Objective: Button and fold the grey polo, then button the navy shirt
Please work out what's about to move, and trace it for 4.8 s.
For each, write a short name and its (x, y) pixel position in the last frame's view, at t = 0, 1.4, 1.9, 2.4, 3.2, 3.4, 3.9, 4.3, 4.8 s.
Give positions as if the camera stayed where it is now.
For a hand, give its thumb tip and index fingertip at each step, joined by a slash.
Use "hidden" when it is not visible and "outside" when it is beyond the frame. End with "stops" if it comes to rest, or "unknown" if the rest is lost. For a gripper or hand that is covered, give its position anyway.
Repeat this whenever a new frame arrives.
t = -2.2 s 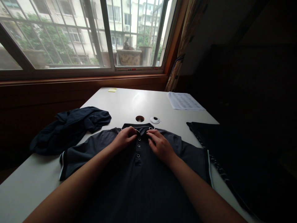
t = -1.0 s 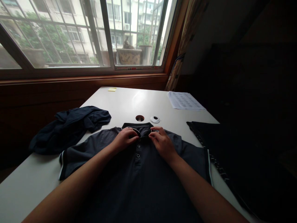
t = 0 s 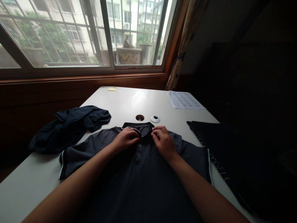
left hand: (139, 139)/(139, 139) (130, 130)/(128, 131) (124, 125)/(125, 121) (123, 122)/(122, 120) (141, 141)/(143, 138) (141, 140)/(140, 139) (138, 139)/(138, 138) (124, 134)/(125, 133) (123, 129)/(122, 129)
right hand: (154, 134)/(152, 135) (154, 138)/(150, 137) (154, 139)/(152, 140) (148, 142)/(144, 141) (151, 138)/(149, 137) (151, 137)/(149, 135) (151, 136)/(152, 135) (152, 136)/(151, 133) (155, 132)/(155, 133)

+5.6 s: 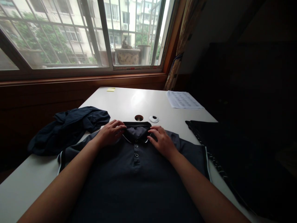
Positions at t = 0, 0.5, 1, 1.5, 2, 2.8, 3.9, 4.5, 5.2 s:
left hand: (123, 131)/(127, 129) (123, 131)/(126, 123) (119, 126)/(119, 124) (116, 128)/(119, 124) (115, 125)/(117, 123) (125, 133)/(127, 125) (124, 133)/(127, 125) (125, 133)/(127, 124) (123, 130)/(122, 121)
right hand: (150, 136)/(149, 133) (147, 141)/(146, 132) (148, 140)/(146, 131) (148, 140)/(147, 131) (148, 139)/(146, 132) (148, 139)/(147, 131) (149, 139)/(147, 130) (158, 134)/(158, 127) (153, 141)/(152, 132)

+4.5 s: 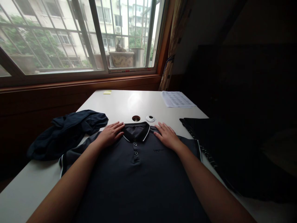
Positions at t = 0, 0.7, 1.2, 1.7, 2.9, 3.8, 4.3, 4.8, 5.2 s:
left hand: (123, 133)/(125, 125) (122, 131)/(121, 122) (122, 131)/(120, 122) (121, 130)/(121, 122) (147, 124)/(143, 115) (162, 141)/(161, 132) (160, 137)/(157, 126) stops
right hand: (155, 133)/(155, 126) (151, 139)/(149, 131) (159, 131)/(157, 125) (161, 128)/(159, 126) (165, 127)/(164, 127) (167, 127)/(167, 126) (172, 126)/(171, 125) (169, 151)/(170, 138) (177, 150)/(181, 139)

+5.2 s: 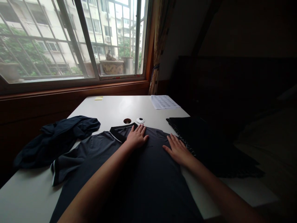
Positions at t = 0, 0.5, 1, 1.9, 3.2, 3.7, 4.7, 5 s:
left hand: (149, 136)/(146, 127) (149, 136)/(146, 127) (148, 136)/(148, 128) (116, 138)/(115, 130) (116, 135)/(115, 127) (116, 135)/(115, 127) (116, 135)/(115, 128) (112, 132)/(112, 128)
right hand: (164, 146)/(168, 137) (154, 144)/(157, 134) (157, 145)/(160, 134) (138, 136)/(139, 128) (139, 132)/(141, 126) stops

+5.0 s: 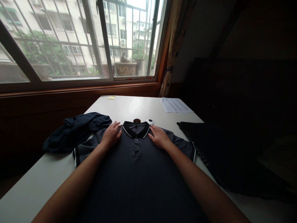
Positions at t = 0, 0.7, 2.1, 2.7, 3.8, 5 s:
left hand: (122, 130)/(123, 127) (139, 158)/(146, 145) (130, 182)/(140, 166) outside/(154, 205) (126, 133)/(124, 126) (122, 132)/(121, 125)

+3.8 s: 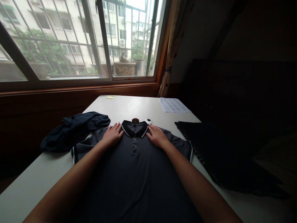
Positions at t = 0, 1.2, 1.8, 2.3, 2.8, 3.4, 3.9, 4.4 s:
left hand: (124, 132)/(123, 125) (121, 131)/(119, 124) (142, 139)/(146, 134) (165, 138)/(165, 132) (165, 136)/(165, 129) (162, 138)/(165, 131) (160, 133)/(157, 128) (152, 141)/(155, 132)
right hand: (147, 134)/(148, 126) (178, 145)/(180, 142) (185, 138)/(185, 131) (186, 135)/(187, 129) unknown

